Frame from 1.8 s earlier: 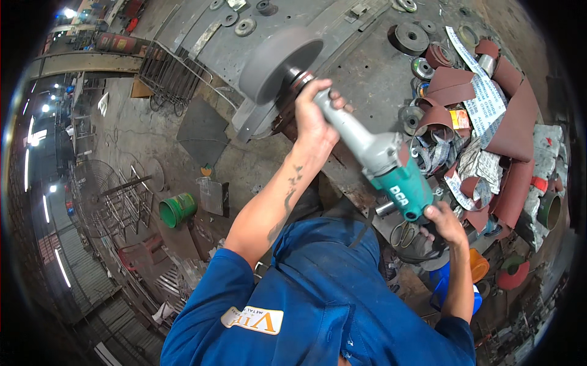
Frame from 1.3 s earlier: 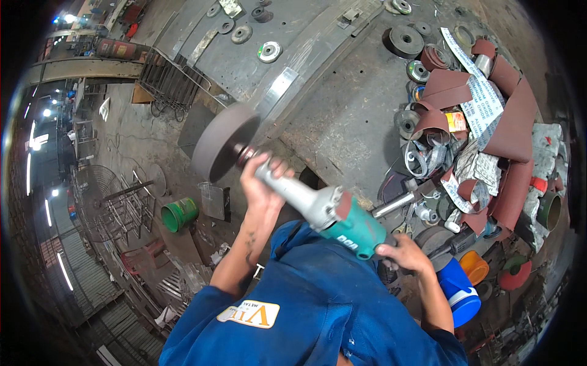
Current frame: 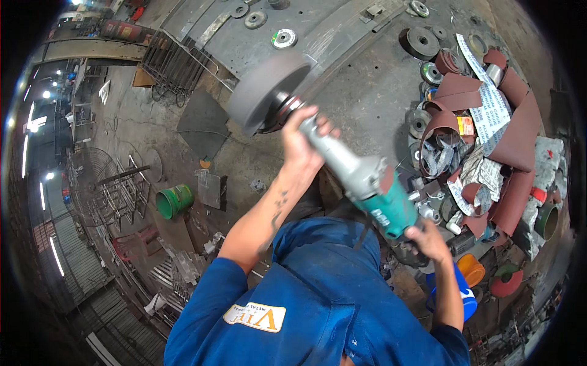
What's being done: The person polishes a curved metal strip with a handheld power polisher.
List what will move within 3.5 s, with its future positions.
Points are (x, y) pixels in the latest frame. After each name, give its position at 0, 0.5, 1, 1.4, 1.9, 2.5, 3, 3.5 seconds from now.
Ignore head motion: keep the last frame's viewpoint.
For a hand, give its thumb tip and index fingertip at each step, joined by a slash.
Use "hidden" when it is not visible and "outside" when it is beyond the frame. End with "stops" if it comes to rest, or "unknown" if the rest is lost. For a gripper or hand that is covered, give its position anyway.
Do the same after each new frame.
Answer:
teal and silver power polisher: (349, 169) (343, 174) (329, 183) (347, 166) (319, 191) (258, 195) (238, 190) (257, 198)
left hand: (311, 107)/(313, 112) (303, 114)/(305, 118) (288, 129)/(293, 129) (308, 105)/(310, 109) (279, 137)/(281, 140) (219, 167)/(222, 171) (242, 151)/(250, 154) (209, 115)/(211, 109)
right hand: (406, 229)/(405, 227) (400, 231)/(402, 232) (388, 242)/(394, 242) (405, 226)/(407, 231) (382, 247)/(389, 250) (314, 220)/(346, 237) (225, 241)/(237, 245) (250, 225)/(251, 226)

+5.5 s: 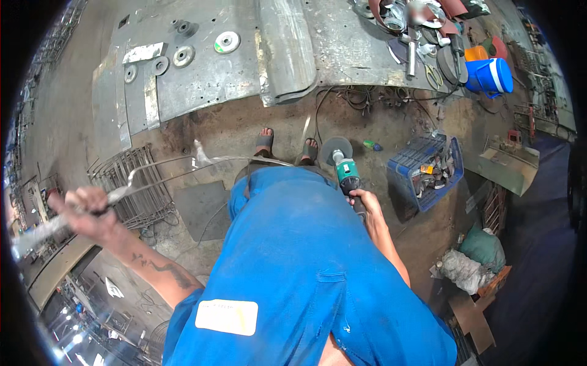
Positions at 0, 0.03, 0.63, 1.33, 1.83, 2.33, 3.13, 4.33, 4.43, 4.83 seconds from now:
teal and silver power polisher: (345, 168) (345, 169) (362, 174) (365, 181) (368, 183) (367, 176) (366, 176) (367, 183) (369, 178) (356, 187)
curved metal strip with wire frame: (110, 199) (112, 195) (289, 70) (307, 62) (292, 60) (291, 60) (294, 58) (295, 59) (294, 51) (294, 51)
left hand: (56, 205)/(81, 212) (64, 187)/(87, 201) (282, 123)/(271, 124) (310, 104)/(302, 110) (302, 98)/(296, 101) (301, 99)/(294, 99) (302, 102)/(293, 96) (298, 109)/(283, 102) (290, 123)/(279, 120) (329, 143)/(338, 148)
right hand: (352, 190)/(349, 193) (352, 192)/(350, 194) (364, 196)/(360, 199) (371, 211)/(370, 212) (374, 214)/(372, 215) (373, 209)/(371, 209) (374, 205)/(371, 207) (368, 212)/(370, 214) (368, 214)/(370, 216) (385, 252)/(394, 235)

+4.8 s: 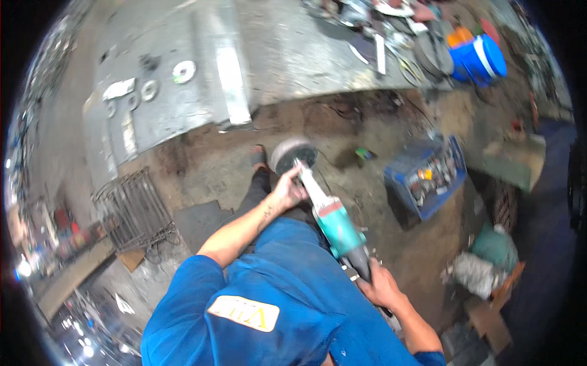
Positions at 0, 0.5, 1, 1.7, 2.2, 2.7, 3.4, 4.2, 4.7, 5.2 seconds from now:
teal and silver power polisher: (327, 209) (225, 200) (147, 124) (141, 148) (205, 135) (335, 76) (335, 48) (343, 75) (325, 22) (344, 75)
left hand: (298, 164)/(310, 168) (186, 181)/(189, 187) (133, 97)/(133, 100) (102, 141)/(110, 130) (135, 169)/(138, 152) (260, 84)/(257, 84) (262, 47)/(263, 51) (270, 75)/(271, 79) (254, 16)/(253, 25) (266, 76)/(268, 83)
right hand: (359, 279)/(371, 260) (299, 212)/(298, 196) (186, 172)/(194, 165) (207, 191)/(220, 171) (332, 121)/(325, 102) (419, 73)/(403, 64) (402, 38)/(404, 54) (410, 62)/(413, 75) (393, 14)/(398, 35) (409, 59)/(412, 75)

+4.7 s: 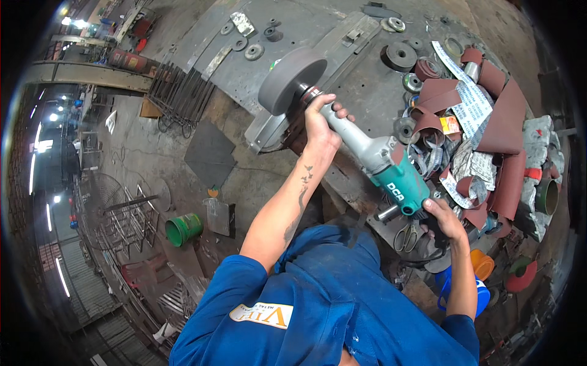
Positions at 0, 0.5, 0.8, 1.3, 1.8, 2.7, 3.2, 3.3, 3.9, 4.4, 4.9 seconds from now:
teal and silver power polisher: (370, 152) (330, 196) (342, 177) (343, 176) (319, 205) (365, 159) (324, 200) (335, 185) (340, 175) (350, 166) (358, 161)
left hand: (330, 96)/(328, 100) (287, 145)/(287, 148) (306, 125)/(305, 129) (307, 122)/(306, 125) (279, 155)/(279, 158) (326, 98)/(324, 101) (281, 151)/(281, 153) (296, 133)/(294, 137) (302, 122)/(299, 126) (309, 115)/(306, 117) (317, 105)/(315, 109)
right hand: (427, 200)/(418, 213) (390, 236)/(387, 245) (403, 225)/(396, 234) (403, 226)/(397, 237) (379, 246)/(378, 255) (422, 204)/(413, 217) (383, 240)/(379, 248) (396, 228)/(391, 237) (404, 218)/(400, 232) (412, 209)/(407, 225) (418, 204)/(411, 220)

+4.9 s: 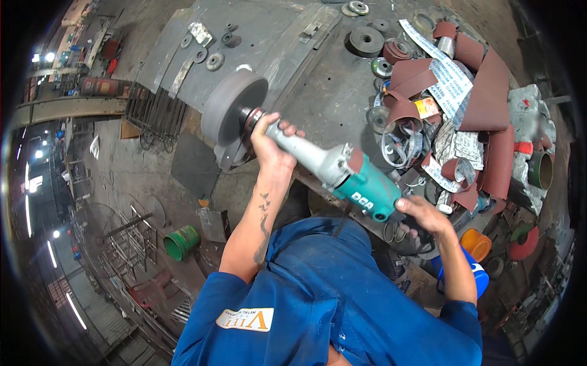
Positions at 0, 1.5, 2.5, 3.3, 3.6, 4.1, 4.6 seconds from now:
teal and silver power polisher: (327, 165) (293, 211) (295, 209) (289, 220) (310, 194) (289, 219) (294, 214)
left hand: (275, 114)/(275, 118) (245, 172)/(246, 173) (245, 169)/(248, 170) (237, 183)/(240, 183) (255, 149)/(258, 150) (237, 182)/(240, 182) (242, 174)/(245, 173)
right hand: (398, 200)/(395, 214) (366, 242)/(369, 249) (366, 241)/(368, 247) (358, 249)/(366, 257) (378, 230)/(377, 235) (358, 249)/(367, 258) (363, 246)/(370, 251)

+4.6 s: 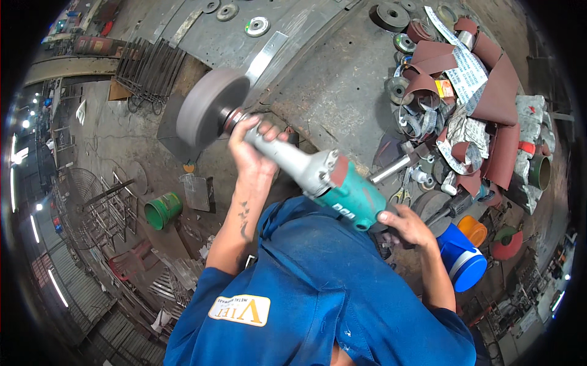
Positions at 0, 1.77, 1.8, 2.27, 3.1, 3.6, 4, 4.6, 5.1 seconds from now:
teal and silver power polisher: (309, 171) (307, 174) (303, 177) (320, 160) (366, 94) (310, 168) (372, 92) (355, 109) (337, 134)
left hand: (255, 118)/(257, 119) (253, 120)/(256, 121) (246, 129)/(250, 127) (262, 106)/(263, 108) (311, 34)/(309, 40) (252, 119)/(254, 120) (315, 30)/(313, 37) (299, 48)/(296, 53) (277, 79)/(276, 85)
right hand: (380, 214)/(380, 222) (380, 213)/(381, 221) (374, 218)/(378, 228) (388, 207)/(387, 212) (433, 145)/(419, 163) (384, 207)/(386, 220) (438, 141)/(427, 163) (425, 154)/(416, 172) (408, 176)/(404, 194)

